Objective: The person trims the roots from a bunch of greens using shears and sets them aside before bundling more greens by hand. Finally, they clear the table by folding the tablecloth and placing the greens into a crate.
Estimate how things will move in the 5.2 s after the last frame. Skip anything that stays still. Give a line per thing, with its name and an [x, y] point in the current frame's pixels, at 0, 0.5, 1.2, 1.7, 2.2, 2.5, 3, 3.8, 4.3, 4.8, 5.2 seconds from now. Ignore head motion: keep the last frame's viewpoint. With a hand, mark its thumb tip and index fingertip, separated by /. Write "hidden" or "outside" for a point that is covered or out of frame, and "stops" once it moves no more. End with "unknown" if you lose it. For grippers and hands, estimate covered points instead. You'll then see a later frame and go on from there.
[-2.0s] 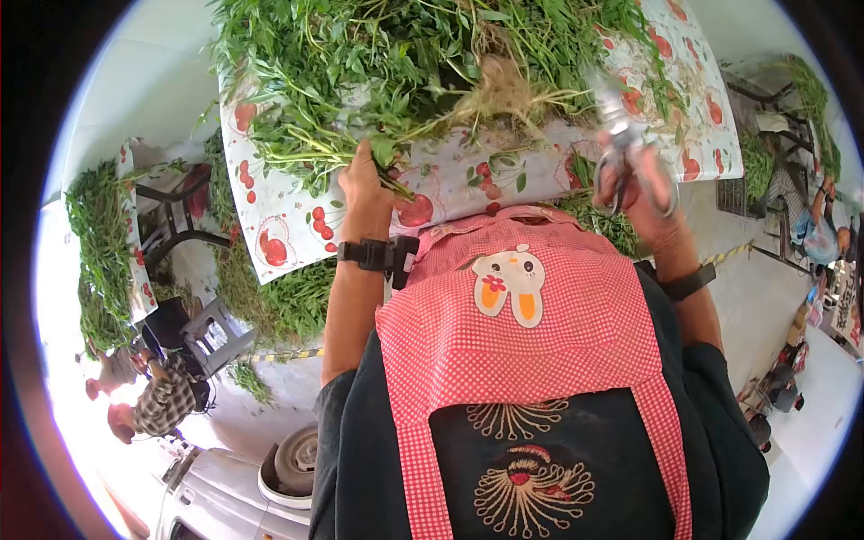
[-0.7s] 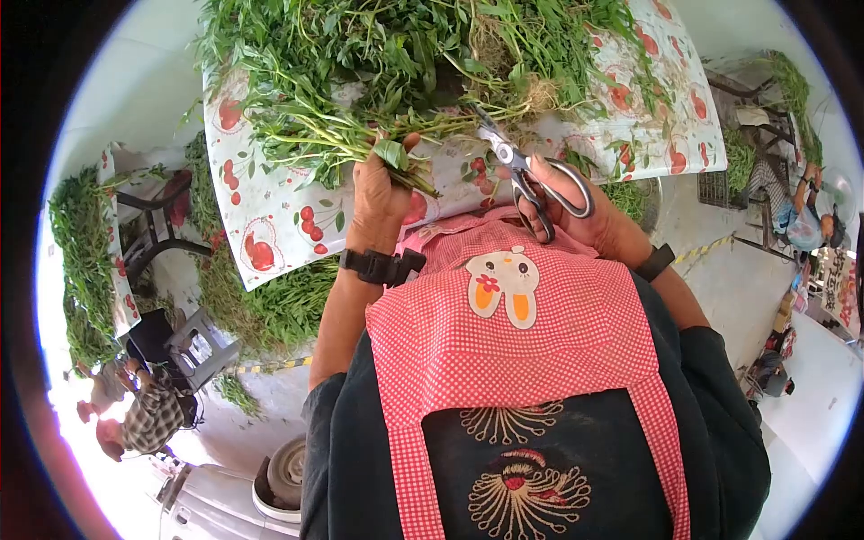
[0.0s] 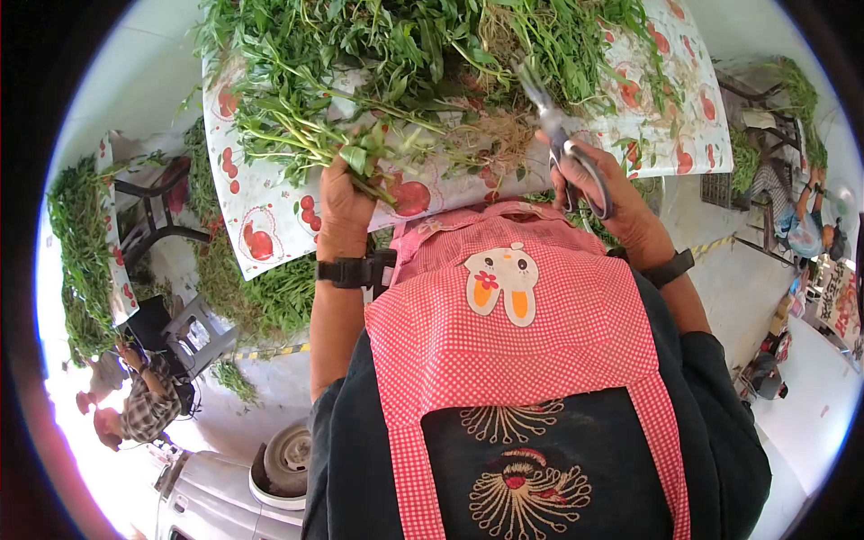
grey-handled shears: [560, 142] [495, 172] [504, 164] [513, 164] [554, 157] [560, 164] [554, 170] [566, 165] [637, 121] stops
bunch of trimmed greens: [308, 146] [301, 146] [315, 112] [317, 126] [350, 142] [365, 148] [405, 142] [419, 143] [408, 153] [417, 155] [375, 170]
clump of brown root trimmings: [489, 138] [489, 138] [489, 138] [489, 138] [489, 138] [489, 138] [489, 138] [489, 138] [489, 138] [489, 138] [536, 136]
left hand: [346, 140]/[359, 134] [350, 137]/[357, 142] [372, 105]/[374, 111] [368, 124]/[375, 127] [393, 142]/[403, 139] [406, 145]/[418, 144] [455, 128]/[465, 126] [478, 133]/[484, 130] [462, 147]/[472, 147] [479, 158]/[483, 157] [429, 160]/[429, 163]
right hand: [558, 160]/[540, 142] [500, 174]/[490, 192] [518, 148]/[493, 176] [533, 154]/[506, 182] [582, 145]/[558, 177] [583, 164]/[580, 192] [572, 187]/[549, 185] [590, 165]/[576, 187] [635, 131]/[637, 111] [522, 158]/[517, 152] [543, 128]/[542, 116]

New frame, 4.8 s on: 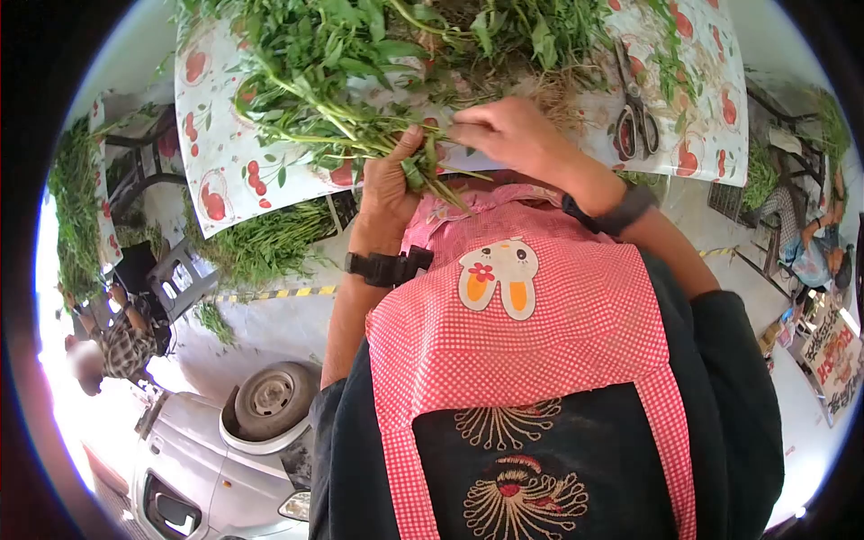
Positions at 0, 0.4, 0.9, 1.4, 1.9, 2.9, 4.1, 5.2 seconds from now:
bunch of trimmed greens: [344, 124] [297, 141] [277, 134] [269, 126] [272, 129] [262, 135] [239, 151] [260, 131]
few long leafy stems: hidden hidden [323, 113] [325, 111] [331, 99] [325, 44] hidden hidden
clump of brown root trimmings: [556, 94] [484, 107] [540, 100] [540, 100] [540, 100] [540, 100] [556, 108] hidden
left hand: [415, 129]/[424, 127] [353, 131]/[357, 133] [325, 118]/[336, 118] [324, 107]/[328, 95] [316, 110]/[337, 113] [309, 120]/[335, 125] [274, 168]/[288, 175] [304, 138]/[309, 155]
right hand: [457, 133]/[458, 124] [498, 97]/[502, 83] [408, 148]/[417, 157] [405, 150]/[405, 136] [412, 153]/[423, 151] [400, 105]/[403, 125] [480, 156]/[463, 118] [613, 213]/[615, 185]

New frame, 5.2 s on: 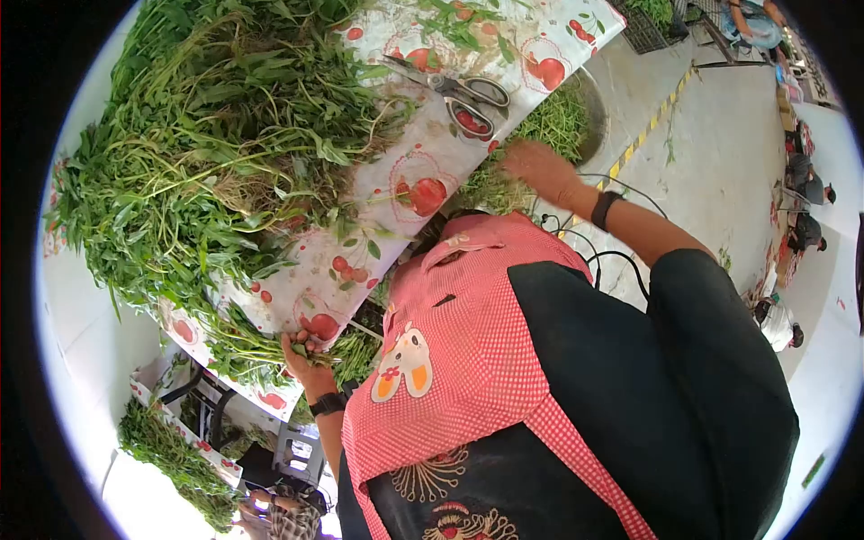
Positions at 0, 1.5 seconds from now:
grey-handled shears: [452, 92] [461, 118]
right hand: [524, 180]/[503, 160] [486, 86]/[495, 66]

